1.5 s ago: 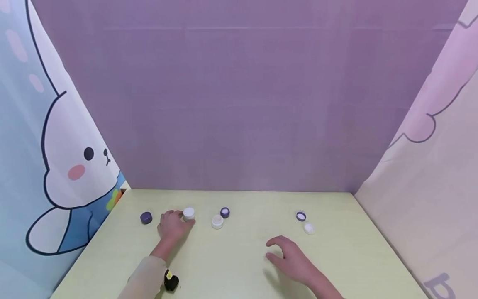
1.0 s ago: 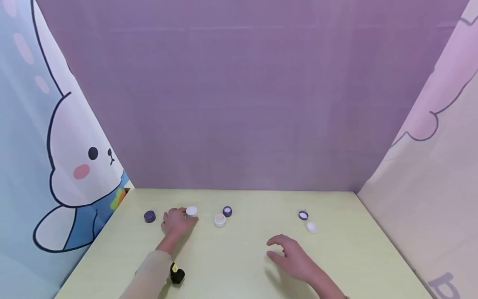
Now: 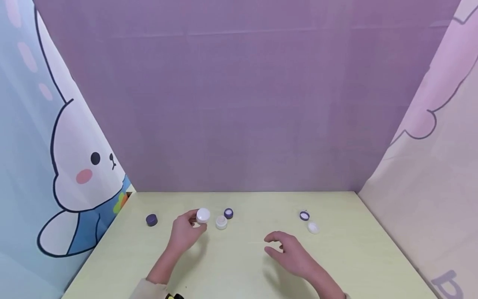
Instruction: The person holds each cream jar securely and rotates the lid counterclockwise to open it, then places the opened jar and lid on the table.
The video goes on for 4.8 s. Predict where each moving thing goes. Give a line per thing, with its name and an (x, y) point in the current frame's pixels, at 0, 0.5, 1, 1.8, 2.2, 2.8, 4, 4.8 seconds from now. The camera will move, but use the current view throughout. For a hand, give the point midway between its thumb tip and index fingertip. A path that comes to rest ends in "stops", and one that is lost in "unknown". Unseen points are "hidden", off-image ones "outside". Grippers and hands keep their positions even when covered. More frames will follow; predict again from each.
white cream jar: (202, 218) (219, 229) (226, 241) (231, 245) (234, 247) (235, 250) stops
white jar lid: (203, 214) (221, 227) (231, 238) (236, 243) (238, 245) (241, 248) (245, 249) (242, 253)
left hand: (202, 219) (220, 232) (227, 244) (233, 247) (237, 251) (237, 254) (241, 255) (238, 259)
right hand: (263, 246) (256, 241) (252, 243) (247, 244) (246, 243) (239, 250) (240, 252) (239, 255)

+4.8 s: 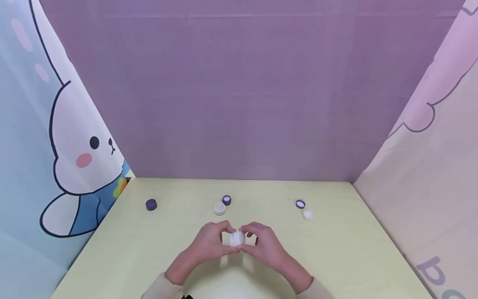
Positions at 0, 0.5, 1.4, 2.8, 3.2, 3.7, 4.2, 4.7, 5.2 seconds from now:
right hand: (236, 241) (242, 237) (237, 241) (240, 238) (237, 236) (238, 233) (243, 235) (237, 237) (239, 231)

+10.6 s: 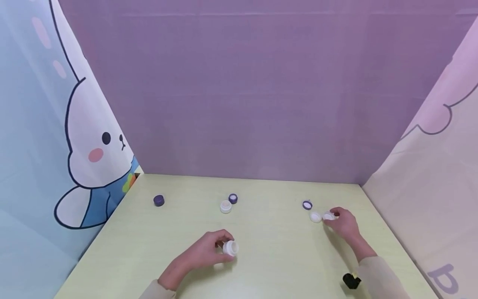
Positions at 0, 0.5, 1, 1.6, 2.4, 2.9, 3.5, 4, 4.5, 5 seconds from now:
white cream jar: (231, 248) (231, 248) (233, 249) (232, 251) (233, 249) (233, 243) (224, 227) (214, 213) (211, 202) (213, 196)
left hand: (232, 252) (233, 251) (235, 252) (234, 255) (234, 251) (234, 244) (225, 228) (215, 214) (211, 205) (213, 197)
right hand: (328, 218) (327, 219) (327, 219) (328, 219) (298, 217) (285, 222) (278, 230) (275, 230) (274, 224) (268, 217)

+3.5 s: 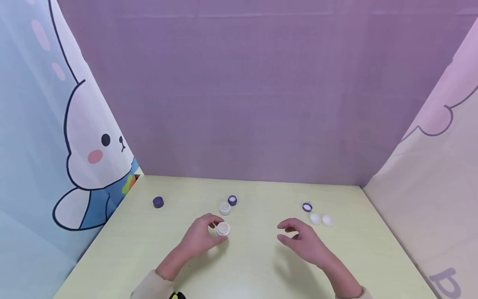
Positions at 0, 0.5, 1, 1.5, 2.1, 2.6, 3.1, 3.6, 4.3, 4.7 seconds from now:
white cream jar: (223, 229) (212, 214) (210, 204) (212, 197) (216, 193) (217, 194) (221, 196) stops
left hand: (224, 230) (213, 215) (210, 206) (212, 199) (216, 195) (217, 195) (220, 198) (219, 199) (212, 195) (192, 190)
right hand: (277, 232) (274, 233) (272, 226) (266, 219) (264, 217) (261, 219) (263, 220) stops

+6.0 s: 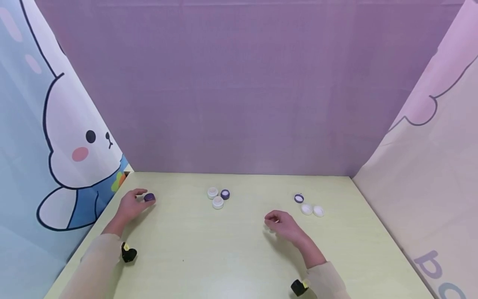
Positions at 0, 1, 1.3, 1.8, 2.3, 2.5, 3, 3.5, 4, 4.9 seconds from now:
purple cream jar with lid: (149, 198) (149, 198) (151, 197) (166, 195) (183, 200) (190, 202) (207, 209) (218, 214) (227, 223) (236, 230)
left hand: (149, 196) (147, 200) (150, 201) (166, 196) (183, 202) (191, 205) (206, 211) (219, 216) (227, 225) (237, 233)
right hand: (263, 221) (265, 222) (266, 223) (264, 226) (255, 227) (251, 227) (246, 224) (245, 222) (239, 221) (233, 233)

